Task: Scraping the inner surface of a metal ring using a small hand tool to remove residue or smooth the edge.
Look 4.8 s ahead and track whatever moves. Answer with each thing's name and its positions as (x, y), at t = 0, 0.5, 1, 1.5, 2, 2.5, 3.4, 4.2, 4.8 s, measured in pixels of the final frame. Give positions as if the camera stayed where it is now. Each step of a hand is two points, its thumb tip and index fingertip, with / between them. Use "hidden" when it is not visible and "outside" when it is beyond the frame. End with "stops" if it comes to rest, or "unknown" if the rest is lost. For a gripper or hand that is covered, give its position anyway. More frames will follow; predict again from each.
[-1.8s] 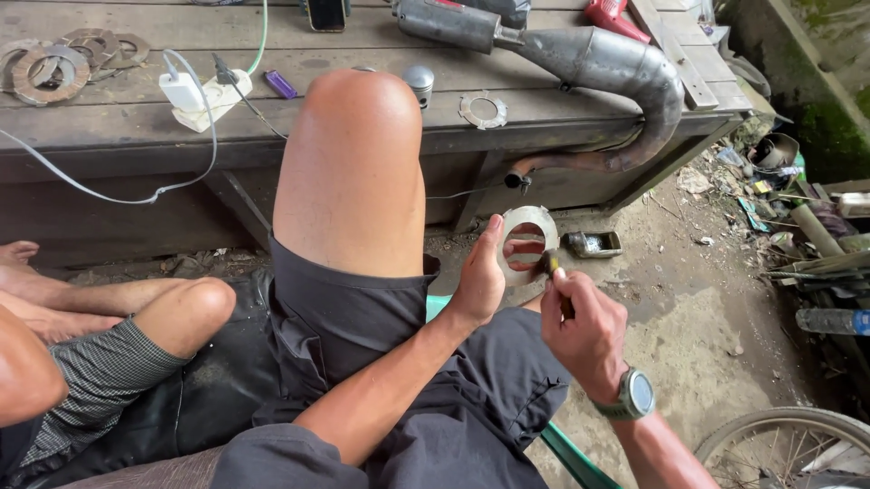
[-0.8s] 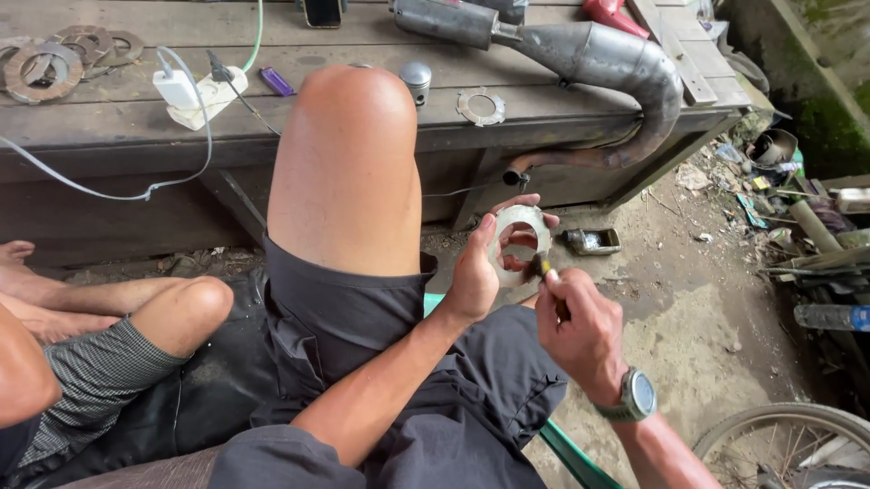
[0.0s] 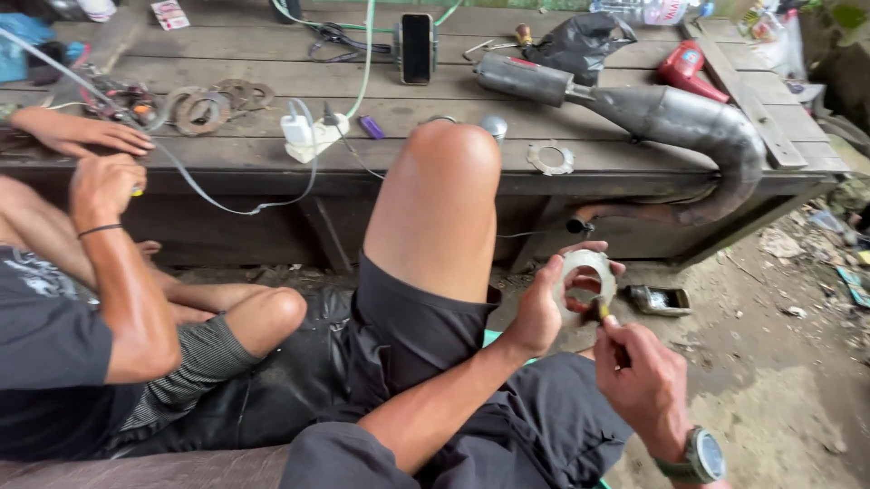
left hand: (562, 257)/(605, 250) (559, 254)/(602, 249) (560, 257)/(601, 249) (558, 255)/(600, 248) (560, 256)/(601, 246) (559, 255)/(602, 245) (555, 257)/(594, 238) (552, 257)/(583, 232) (551, 259)/(583, 232)

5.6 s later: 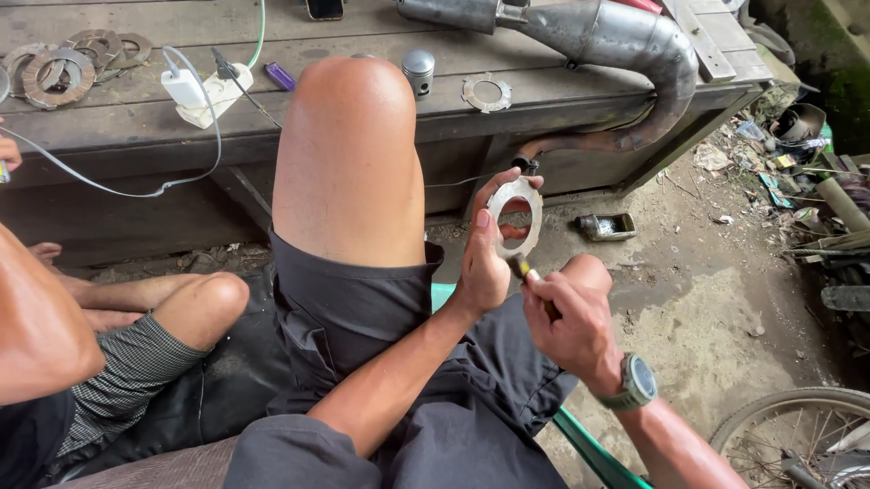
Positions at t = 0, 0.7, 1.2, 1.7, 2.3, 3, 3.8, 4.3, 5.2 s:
silver tabbed metal ring: (514, 217) (515, 220) (515, 219) (522, 224) (520, 220) (526, 226) (514, 221) (522, 222) (582, 214)
small yellow-handled wire brush: (529, 276) (548, 260) (539, 269) (534, 270) (534, 265) (534, 267) (539, 266) (535, 269) (635, 270)
left hand: (484, 213)/(515, 170) (482, 210)/(515, 170) (481, 213)/(516, 171) (493, 219)/(527, 177) (489, 218)/(519, 175) (495, 222)/(529, 179) (480, 216)/(516, 172) (485, 216)/(524, 173) (550, 185)/(578, 163)
right hand: (528, 292)/(529, 295) (547, 270)/(548, 278) (540, 281)/(538, 285) (534, 278)/(531, 281) (538, 272)/(532, 275) (537, 274)/(532, 275) (544, 268)/(537, 270) (542, 270)/(537, 276) (638, 256)/(641, 241)

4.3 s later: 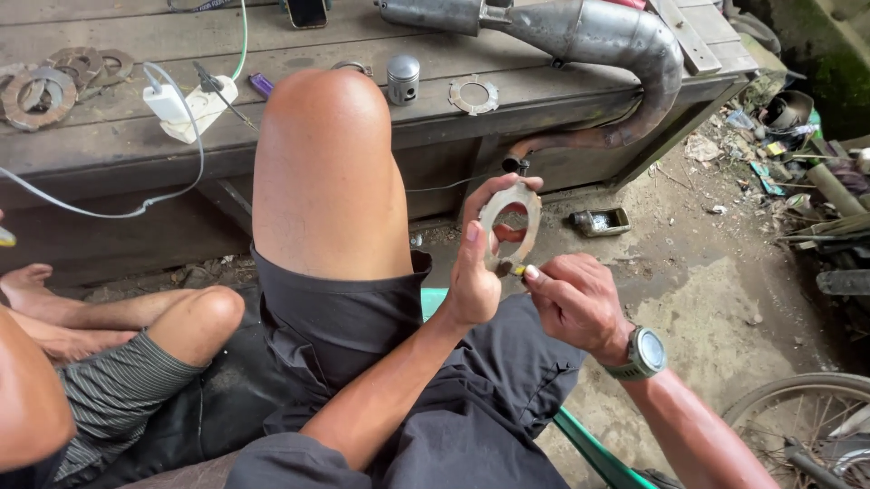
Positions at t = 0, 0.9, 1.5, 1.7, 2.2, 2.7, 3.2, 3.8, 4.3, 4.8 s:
silver tabbed metal ring: (510, 227) (570, 216) outside outside (435, 84) (431, 94) (412, 119) (411, 142) (338, 179) (355, 197)
small yellow-handled wire brush: (526, 273) (626, 270) (687, 25) (547, 50) (456, 120) (452, 128) (452, 145) (467, 183) (404, 192) (402, 209)
left hand: (472, 223)/(510, 178) (536, 189)/(565, 165) outside outside outside (366, 5)/outside (394, 73)/(422, 83) (377, 103)/(417, 104) (304, 160)/(335, 148) (321, 177)/(359, 167)
right hand: (533, 273)/(529, 280) (629, 255)/(631, 239) outside outside/(552, 13) (450, 96)/(452, 104) (449, 105)/(447, 112) (435, 134)/(444, 144) (470, 156)/(458, 146) (401, 194)/(405, 183) (398, 211)/(402, 200)

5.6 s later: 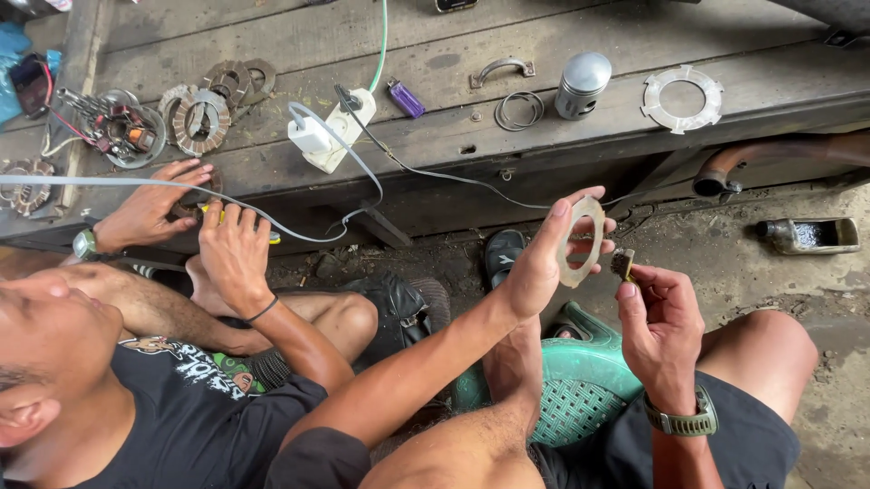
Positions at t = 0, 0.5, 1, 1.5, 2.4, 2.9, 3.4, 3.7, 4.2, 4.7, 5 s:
silver tabbed metal ring: (580, 242) (564, 247) (535, 262) (526, 265) (527, 268) (527, 269) (527, 268) (528, 268) (518, 270) (503, 271) (493, 270)
small yellow-handled wire brush: (629, 281) (619, 286) (584, 303) (568, 306) (567, 306) (568, 305) (566, 306) (566, 305) (557, 308) (537, 304) (527, 302)
left hand: (560, 204)/(605, 192) (527, 209)/(584, 193) (496, 241)/(537, 211) (485, 245)/(528, 216) (486, 247)/(530, 221) (488, 248)/(530, 221) (487, 250)/(529, 221) (489, 249)/(531, 221) (486, 252)/(528, 230) (469, 256)/(511, 238) (461, 256)/(501, 242)
right hand: (627, 285)/(635, 271) (617, 285)/(621, 269) (569, 302)/(575, 300) (561, 305)/(567, 309) (563, 308)/(566, 312) (563, 305)/(568, 309) (562, 308)/(567, 309) (559, 306)/(566, 308) (549, 314)/(553, 305) (530, 307)/(535, 302) (526, 308)/(531, 303)

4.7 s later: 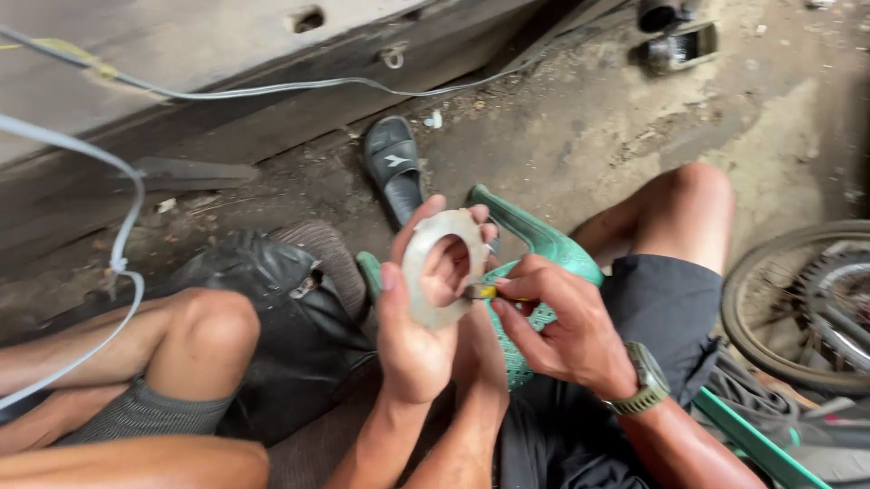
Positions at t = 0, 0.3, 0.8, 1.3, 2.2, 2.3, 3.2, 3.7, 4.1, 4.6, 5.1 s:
silver tabbed metal ring: (444, 269) (429, 272) (421, 270) (418, 271) (408, 270) (409, 271) (421, 274) (439, 275) (483, 276) (569, 270) (562, 268)
small yellow-handled wire brush: (500, 292) (486, 293) (479, 289) (479, 285) (477, 282) (479, 279) (490, 287) (506, 282) (543, 293) (606, 296) (594, 294)
left hand: (383, 268)/(435, 198) (370, 273)/(421, 210) (363, 269)/(418, 208) (361, 271)/(415, 209) (349, 269)/(407, 207) (350, 269)/(408, 207) (361, 272)/(420, 207) (379, 275)/(439, 206) (419, 274)/(480, 198) (523, 266)/(574, 191) (528, 261)/(564, 191)
right hand: (492, 299)/(497, 289) (485, 301)/(492, 294) (479, 299)/(485, 292) (478, 295)/(484, 290) (476, 287)/(482, 287) (479, 286)/(485, 287) (489, 289)/(496, 289) (508, 292)/(518, 296) (540, 295)/(551, 298) (603, 298)/(613, 302) (593, 298)/(599, 298)

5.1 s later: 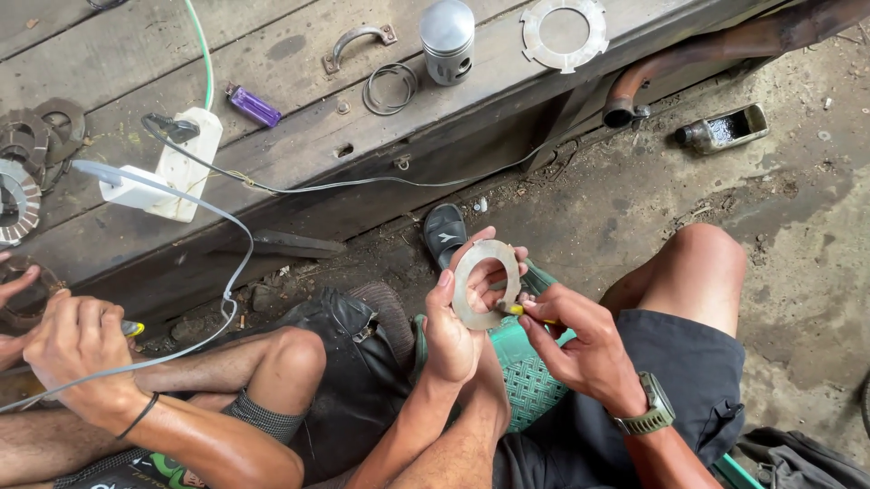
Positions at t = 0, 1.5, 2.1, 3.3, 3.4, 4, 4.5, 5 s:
silver tabbed metal ring: (485, 284) (439, 208) (399, 248) (403, 299) (406, 301) (415, 299) (421, 301) (448, 303)
small yellow-handled wire brush: (527, 312) (500, 233) (458, 277) (432, 311) (435, 312) (442, 312) (449, 313) (453, 315)
left hand: (449, 273)/(492, 234) (388, 174)/(449, 153) (352, 220)/(415, 201) (363, 286)/(412, 259) (366, 287)/(414, 262) (382, 289)/(423, 263) (396, 282)/(423, 269) (404, 298)/(415, 298)
right hand: (526, 315)/(532, 316) (499, 243)/(512, 241) (458, 286)/(466, 277) (432, 318)/(436, 318) (433, 320)/(437, 319) (439, 320)/(444, 317) (446, 319)/(447, 316) (450, 322)/(452, 316)

